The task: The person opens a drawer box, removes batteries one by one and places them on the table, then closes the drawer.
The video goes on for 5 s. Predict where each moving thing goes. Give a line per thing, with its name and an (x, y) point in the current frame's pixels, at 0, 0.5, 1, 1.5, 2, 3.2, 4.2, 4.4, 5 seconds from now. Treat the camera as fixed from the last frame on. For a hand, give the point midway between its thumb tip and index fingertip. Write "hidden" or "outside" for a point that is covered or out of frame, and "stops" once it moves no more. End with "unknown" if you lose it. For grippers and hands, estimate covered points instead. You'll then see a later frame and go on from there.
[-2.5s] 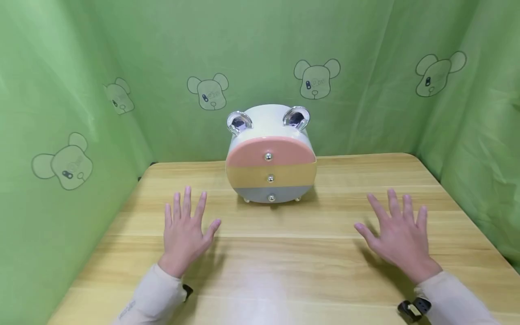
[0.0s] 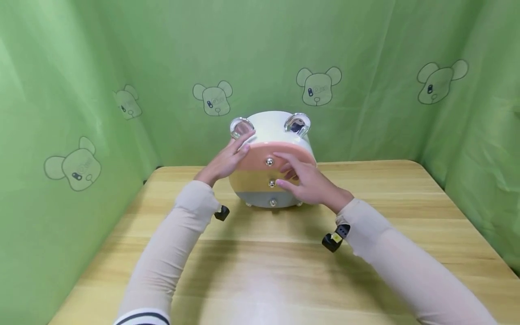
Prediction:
pink drawer with silver knob: (270, 158) (270, 158) (270, 158) (266, 157) (267, 158) (267, 163) (268, 170) (268, 171) (269, 175)
left hand: (266, 137) (264, 138) (261, 137) (260, 137) (260, 138) (258, 136) (257, 130) stops
right hand: (287, 168) (279, 166) (276, 166) (275, 165) (275, 167) (277, 175) (277, 186) (278, 189) (277, 195)

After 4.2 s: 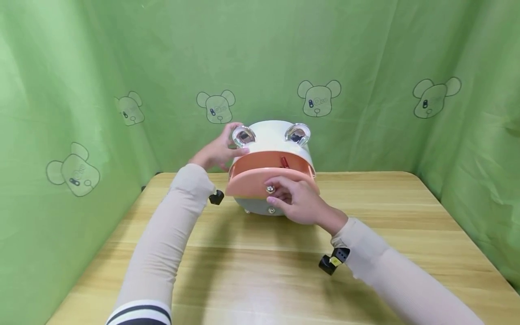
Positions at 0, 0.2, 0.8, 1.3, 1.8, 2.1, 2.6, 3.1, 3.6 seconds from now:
right hand: (278, 193) (279, 196) (279, 202) (279, 208) (279, 211) (279, 211) (281, 206) (289, 191) (299, 171)

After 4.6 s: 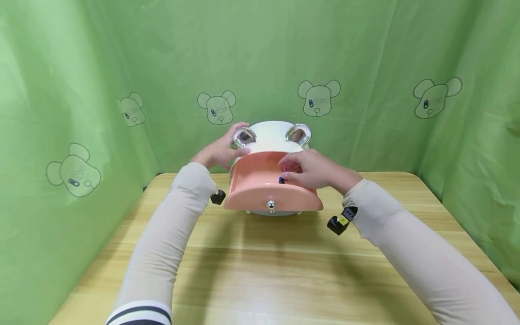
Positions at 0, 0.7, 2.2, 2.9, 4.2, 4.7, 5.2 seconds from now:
right hand: (294, 172) (293, 175) (297, 182) (298, 186) (300, 186) (300, 183) (303, 179)

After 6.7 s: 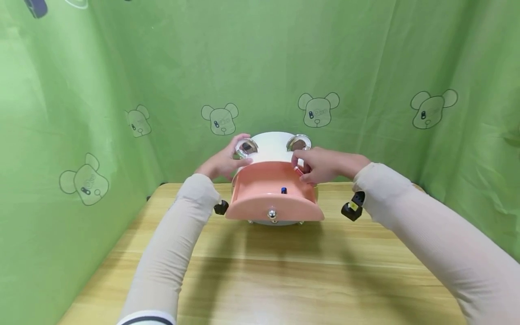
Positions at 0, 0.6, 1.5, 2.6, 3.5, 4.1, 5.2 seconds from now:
red battery: (299, 171) (307, 169) (318, 170) (328, 176) (333, 186) (335, 193) (340, 205)
right hand: (310, 175) (315, 173) (326, 175) (337, 182) (341, 190) (343, 196) (347, 208)

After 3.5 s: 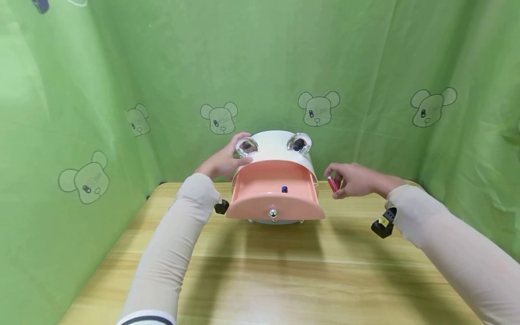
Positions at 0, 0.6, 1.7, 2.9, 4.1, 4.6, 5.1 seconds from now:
red battery: (333, 185) (336, 192) (340, 204) (343, 216) (344, 224) stops
right hand: (341, 188) (343, 195) (347, 207) (350, 219) (351, 228) stops

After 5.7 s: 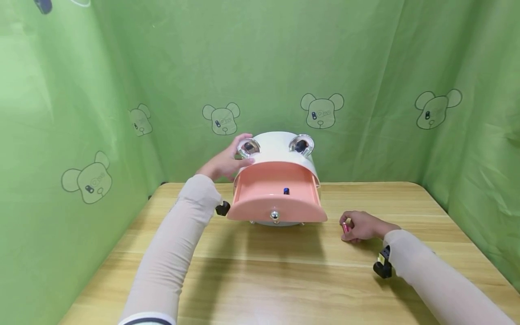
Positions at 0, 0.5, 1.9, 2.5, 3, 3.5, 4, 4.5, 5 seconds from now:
right hand: (352, 232) (352, 232) (340, 199) (341, 179) (333, 173) (305, 188) (295, 188) (290, 193) (292, 196)

